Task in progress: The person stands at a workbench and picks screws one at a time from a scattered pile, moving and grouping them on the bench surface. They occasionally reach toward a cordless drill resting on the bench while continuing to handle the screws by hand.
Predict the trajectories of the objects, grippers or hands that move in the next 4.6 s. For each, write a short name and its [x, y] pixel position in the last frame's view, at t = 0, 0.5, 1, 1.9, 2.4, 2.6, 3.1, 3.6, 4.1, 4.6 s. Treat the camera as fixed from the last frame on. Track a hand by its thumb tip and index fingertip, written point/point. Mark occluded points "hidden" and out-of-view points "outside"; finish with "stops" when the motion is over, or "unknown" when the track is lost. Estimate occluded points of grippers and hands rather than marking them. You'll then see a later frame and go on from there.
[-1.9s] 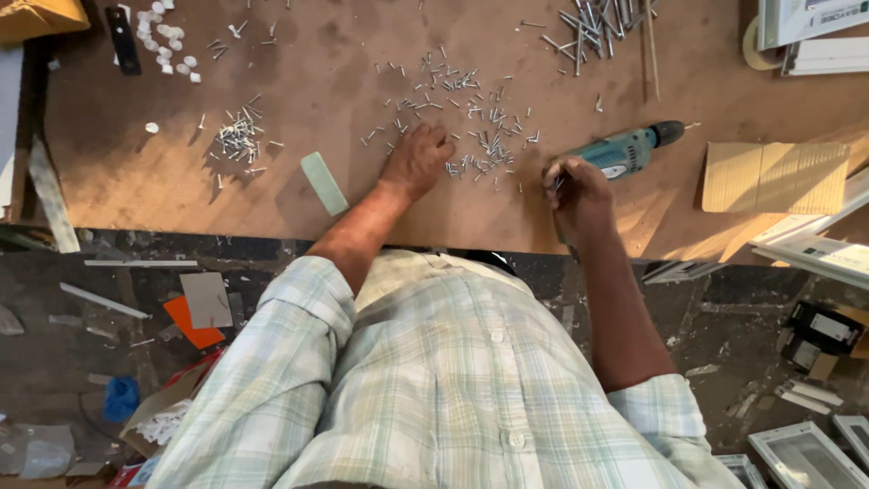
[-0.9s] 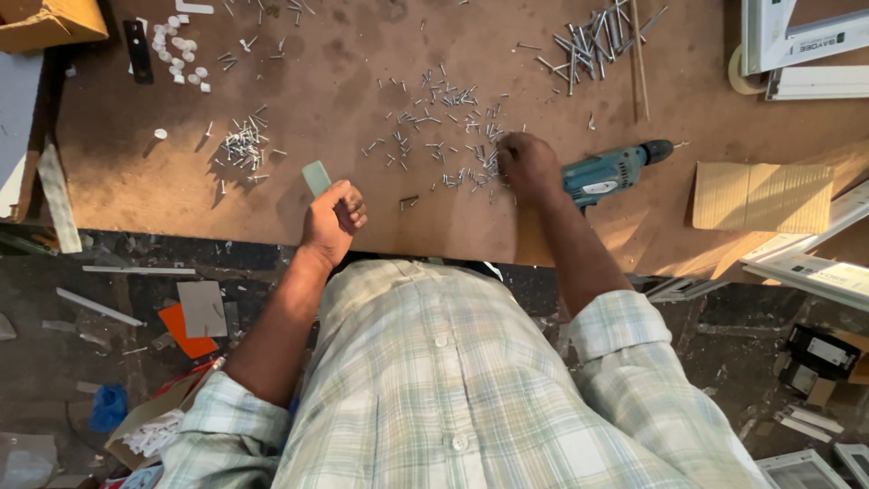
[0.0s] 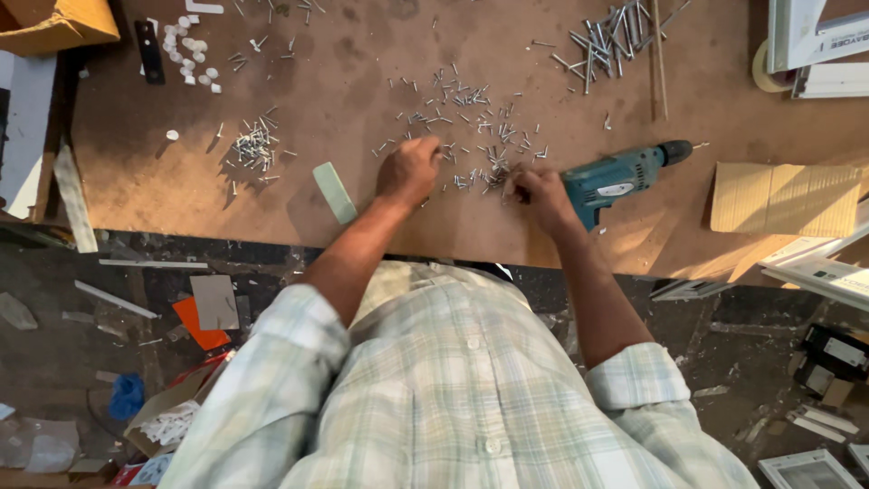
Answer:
bunch of small screws: [389, 186] [409, 166] [389, 210] [388, 155] [387, 121] [383, 134] [397, 140] [411, 146] [372, 185] hidden
left hand: [439, 154]/[437, 151] [417, 146]/[420, 155] [398, 190]/[392, 205] [447, 109]/[453, 110] [379, 105]/[390, 113] [384, 115]/[384, 124] [433, 112]/[433, 107] [421, 117]/[420, 129] [375, 173]/[382, 174] [385, 167]/[390, 169]
right hand: [519, 175]/[514, 190] [518, 202]/[508, 203] [494, 132]/[501, 131] [549, 119]/[538, 129] [469, 109]/[471, 107] [467, 114]/[471, 114] [546, 118]/[541, 144] [486, 83]/[482, 81] [509, 60]/[506, 56] [487, 70]/[486, 64]

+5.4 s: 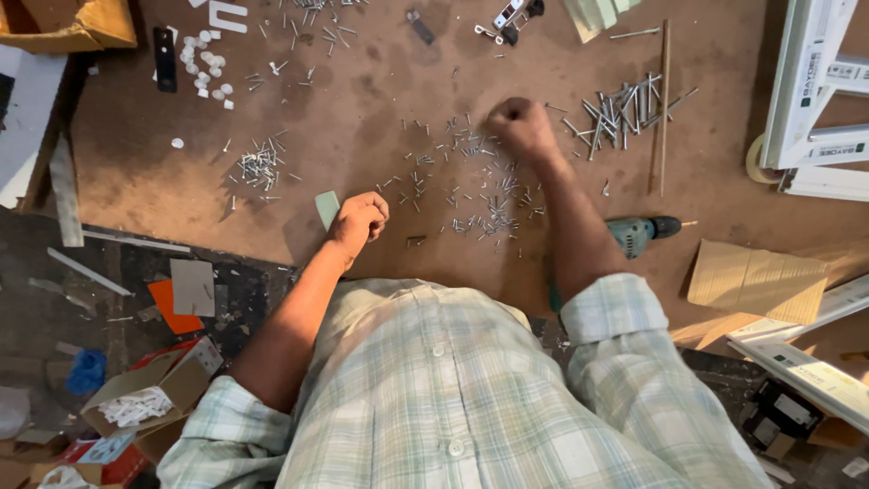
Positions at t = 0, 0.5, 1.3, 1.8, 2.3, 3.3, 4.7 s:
bunch of small screws: hidden [386, 225] [378, 226] hidden hidden [350, 216] [368, 241]
small silver screw: hidden [486, 151] [484, 137] [484, 143] [494, 134] hidden hidden
left hand: [378, 214]/[383, 218] [388, 216]/[393, 219] [382, 216]/[386, 220] [376, 221]/[381, 223] [364, 218]/[369, 220] [371, 217]/[365, 215] [374, 222]/[382, 224]
right hand: [489, 125]/[494, 128] [490, 153]/[492, 151] [493, 140]/[486, 134] [494, 144]/[489, 135] [501, 130]/[501, 122] [529, 226]/[524, 227] [517, 262]/[516, 266]

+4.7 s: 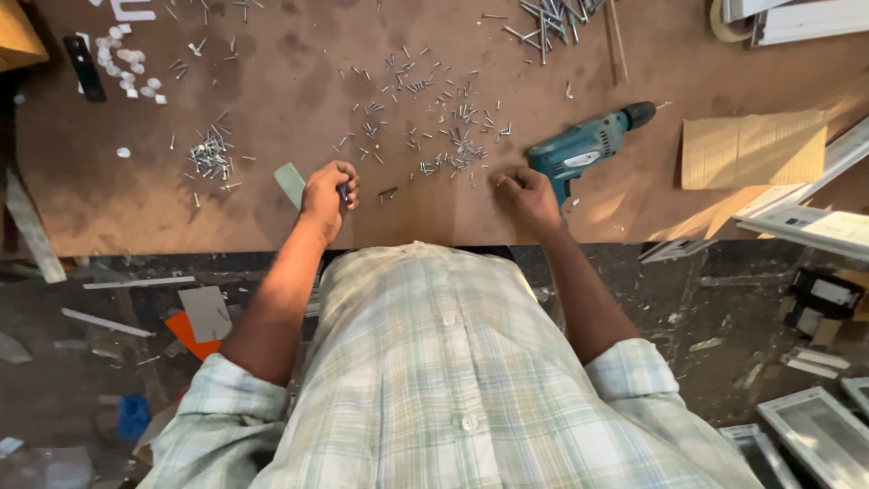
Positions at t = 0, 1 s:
bunch of small screws: [344, 194] [339, 226]
left hand: [345, 174]/[352, 173] [339, 215]/[346, 214]
right hand: [500, 180]/[501, 187] [486, 152]/[482, 148]

